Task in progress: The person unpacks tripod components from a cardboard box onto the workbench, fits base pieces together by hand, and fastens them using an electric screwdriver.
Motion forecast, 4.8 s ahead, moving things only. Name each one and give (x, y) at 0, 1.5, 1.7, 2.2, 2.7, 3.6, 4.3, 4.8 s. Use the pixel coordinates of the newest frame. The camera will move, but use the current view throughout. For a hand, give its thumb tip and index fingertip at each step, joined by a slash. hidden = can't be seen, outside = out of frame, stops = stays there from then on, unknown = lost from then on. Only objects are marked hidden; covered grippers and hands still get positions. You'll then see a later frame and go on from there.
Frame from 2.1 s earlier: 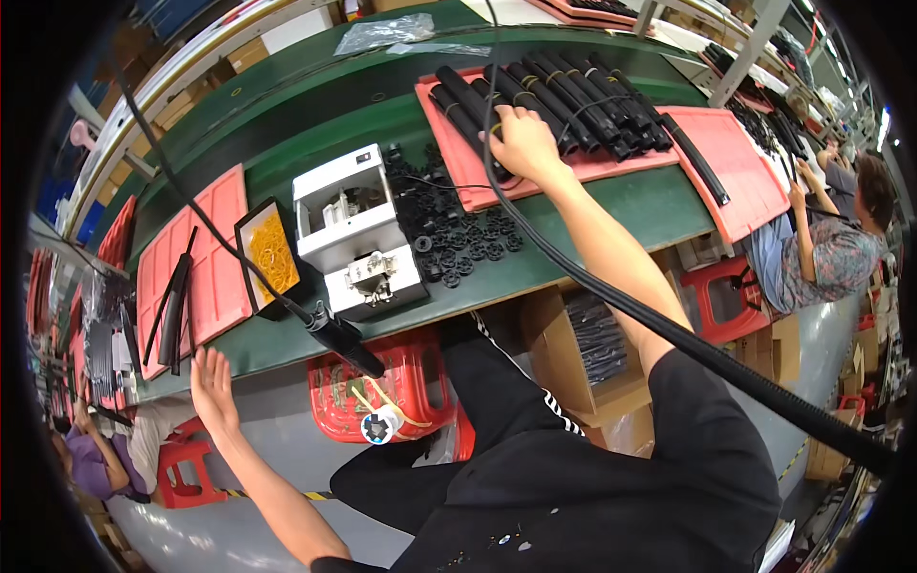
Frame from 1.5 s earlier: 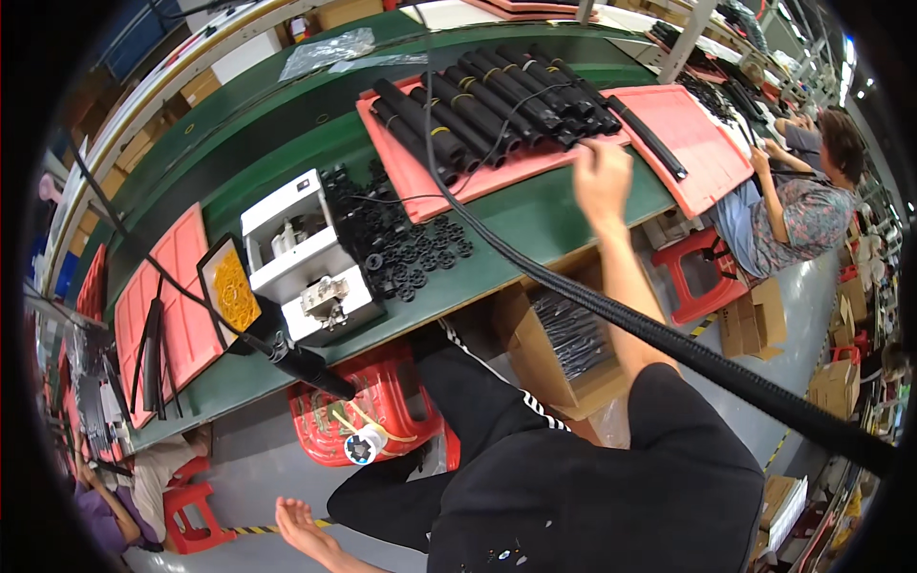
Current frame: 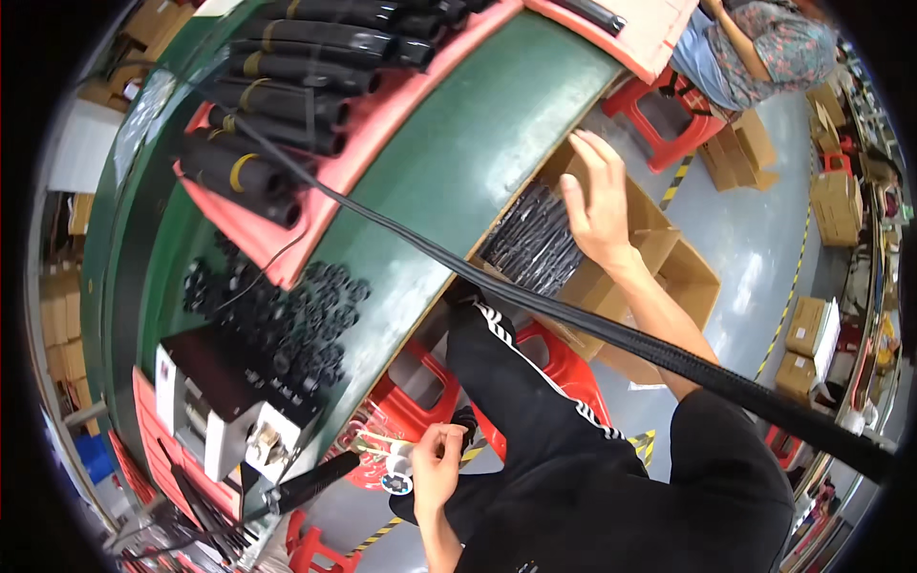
bunch of black tripod tubes: hidden (526, 225) (528, 219) (533, 231) (546, 241) (544, 263) (624, 253) (589, 258)
bunch of clear plastic sleeves: hidden (531, 208) (532, 198) (544, 203) (554, 238) (550, 281) (651, 302) (695, 272)
left hand: (455, 428)/(461, 431) (517, 225)/(502, 197) (535, 211)/(519, 181) (542, 228)/(533, 198) (544, 259)/(543, 228) (560, 319)/(533, 283) (654, 349)/(642, 324) (633, 315)/(640, 294)
right hand: (568, 175)/(577, 138) (539, 211)/(557, 225) (544, 203)/(551, 212) (537, 201)/(543, 204) (537, 235)/(541, 236) (564, 320)/(567, 319) (732, 325)/(721, 334) (755, 301)/(741, 308)

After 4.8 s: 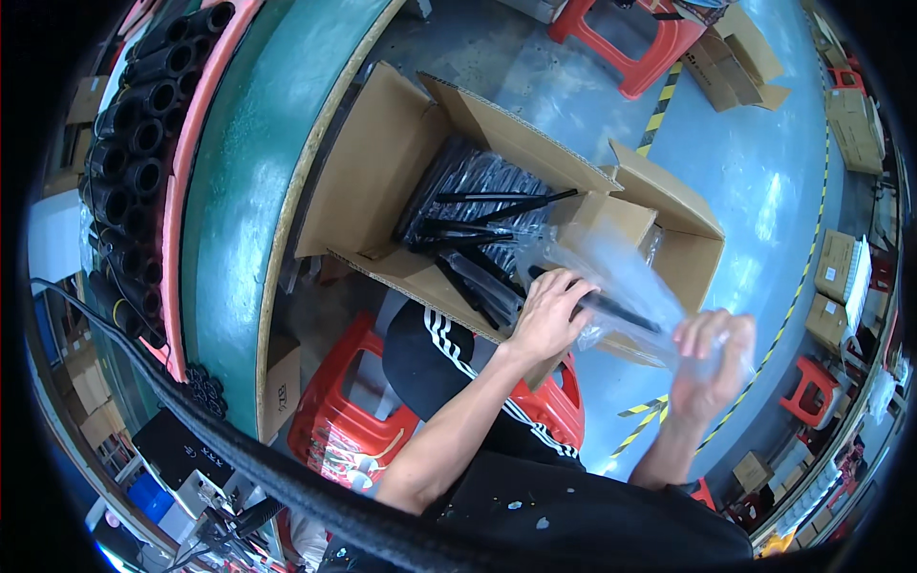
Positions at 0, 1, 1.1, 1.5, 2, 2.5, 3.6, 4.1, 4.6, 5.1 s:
bunch of clear plastic sleeves: (630, 294) hidden hidden hidden hidden hidden (627, 335) (627, 335) (627, 335) hidden
small bunch of clear plastic sleeves: hidden (519, 240) (517, 246) (550, 241) (542, 221) (616, 251) hidden hidden hidden hidden
clear plastic sleeve: hidden hidden hidden (473, 282) (473, 282) (473, 282) (477, 292) (490, 292) (678, 243) hidden
left hand: (583, 315)/(592, 286) (529, 310)/(530, 289) (524, 305)/(525, 290) (541, 308)/(542, 308) (536, 308)/(535, 303) (643, 398)/(666, 389) (484, 347)/(476, 339) stops
right hand: (747, 328)/(722, 337) (534, 232)/(535, 231) (533, 245)/(538, 244) (540, 244)/(544, 234) (545, 258)/(546, 258) (648, 335)/(634, 316) (518, 334)/(509, 315) (523, 327)/(526, 319) (735, 311)/(731, 317) (574, 249)/(589, 245)

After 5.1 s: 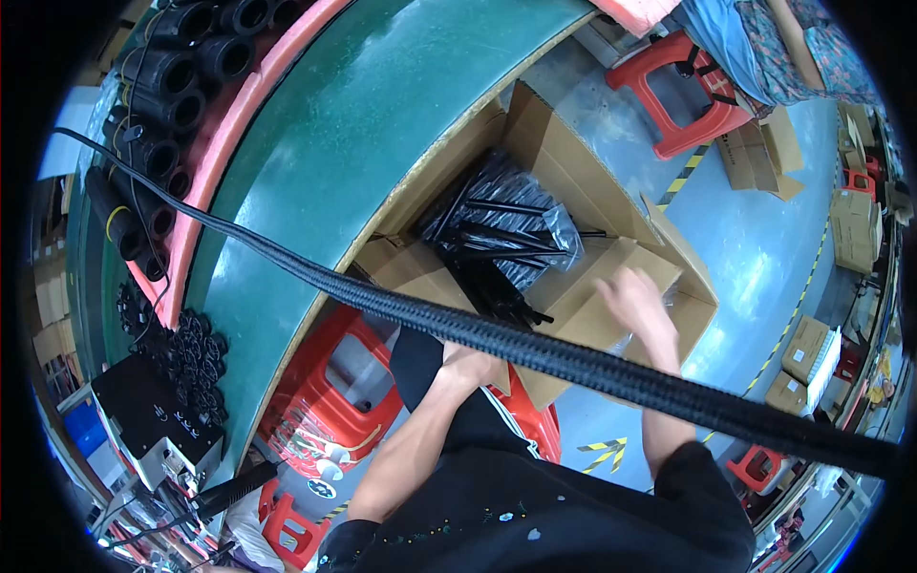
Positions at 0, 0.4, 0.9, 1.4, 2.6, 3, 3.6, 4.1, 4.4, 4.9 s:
left hand: (492, 355)/(487, 343) (500, 355)/(497, 347) (500, 353)/(498, 339) (503, 354)/(501, 343) (499, 365)/(497, 345) (507, 360)/(503, 348) (494, 310)/(488, 316) (484, 247)/(469, 271) (470, 248)/(463, 273) (475, 268)/(465, 286)
right hand: (603, 285)/(614, 285) (592, 255)/(591, 251) (676, 359)/(678, 348) (556, 271)/(560, 263) (531, 234)/(532, 231) (478, 187)/(472, 178) (524, 236)/(533, 222) (503, 255)/(515, 259) (487, 269)/(497, 279) (489, 272)/(488, 294)

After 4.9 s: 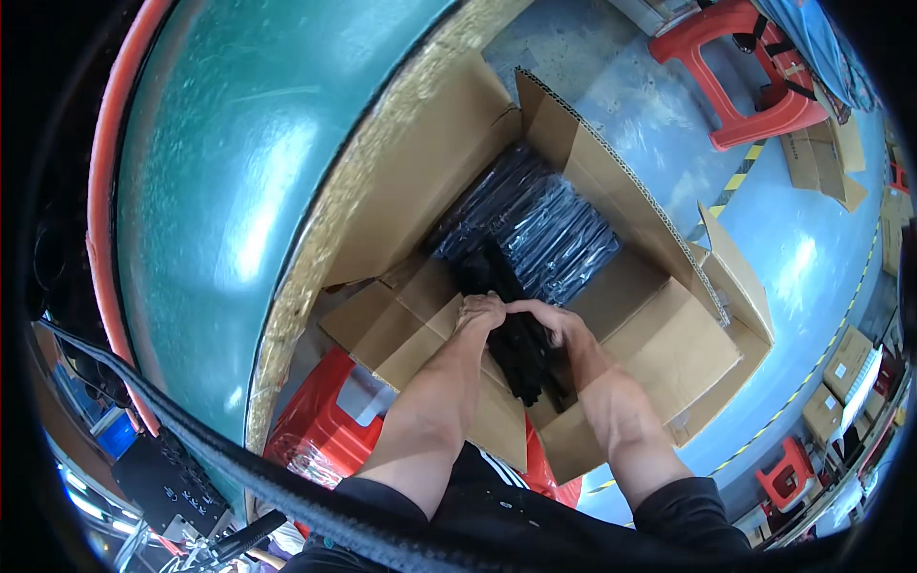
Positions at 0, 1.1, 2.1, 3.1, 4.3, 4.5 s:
bunch of black tripod tubes: (513, 329) (489, 318) (504, 314) (546, 455) outside outside
left hand: (491, 293)/(482, 310) (512, 271)/(492, 285) (516, 269)/(514, 281) (577, 444)/(487, 331) outside/(378, 550) outside/(373, 541)
right hand: (504, 306)/(506, 325) (493, 281)/(479, 283) (519, 277)/(508, 279) (583, 391)/(572, 350) outside/(452, 545) outside/(445, 536)

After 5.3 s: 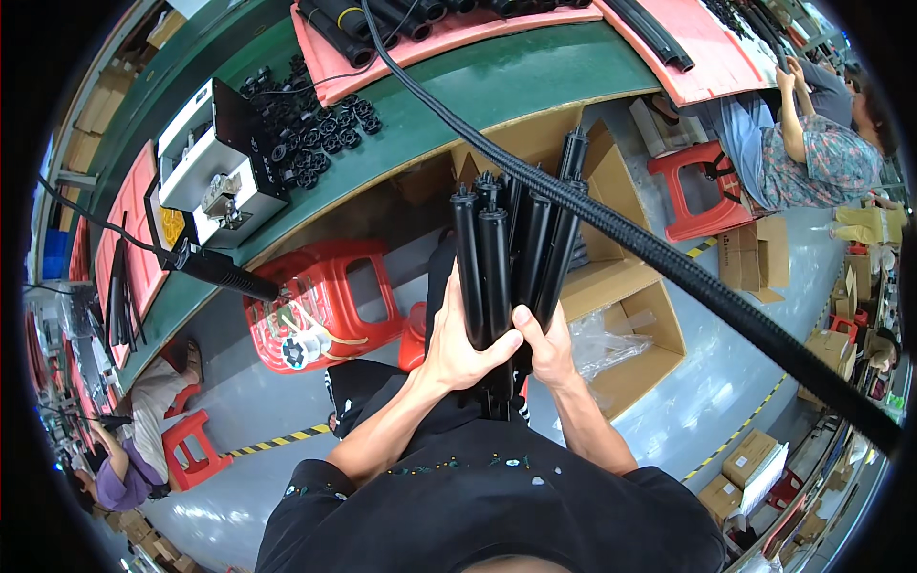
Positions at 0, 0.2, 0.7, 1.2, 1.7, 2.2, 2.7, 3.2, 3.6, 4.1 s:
bunch of black tripod tubes: (507, 286) (504, 280) (407, 241) (320, 97) (314, 81) (318, 65) (329, 50) (352, 39) (351, 49) (331, 69)
left hand: (516, 335)/(466, 252) (514, 335)/(462, 251) (444, 266)/(376, 214) (339, 69)/(301, 83) (299, 48)/(287, 67) (305, 29)/(313, 44) (320, 16)/(332, 33) outside/(338, 21) (344, 11)/(308, 51) (328, 39)/(284, 61)

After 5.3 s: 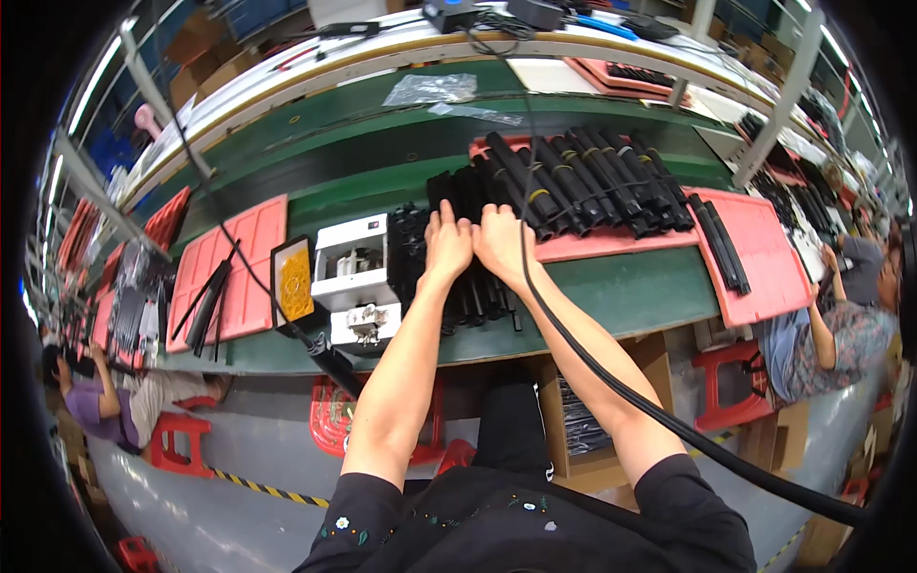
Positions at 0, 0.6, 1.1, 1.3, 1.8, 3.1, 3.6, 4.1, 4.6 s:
left hand: (463, 219)/(440, 201) (468, 217)/(447, 198) (470, 244)/(458, 227) (490, 340)/(492, 330) (491, 388)/(498, 383) (276, 308)/(263, 295) (287, 310)/(273, 295) (273, 301)/(271, 295) (286, 412)/(285, 409)
right hand: (474, 226)/(490, 217) (521, 256)/(530, 253) (539, 300)/(541, 295) (539, 356)/(527, 360) (501, 406)/(494, 416) (365, 307)/(397, 261) (355, 304)/(384, 258) (344, 295)/(370, 251) (416, 414)/(415, 409)

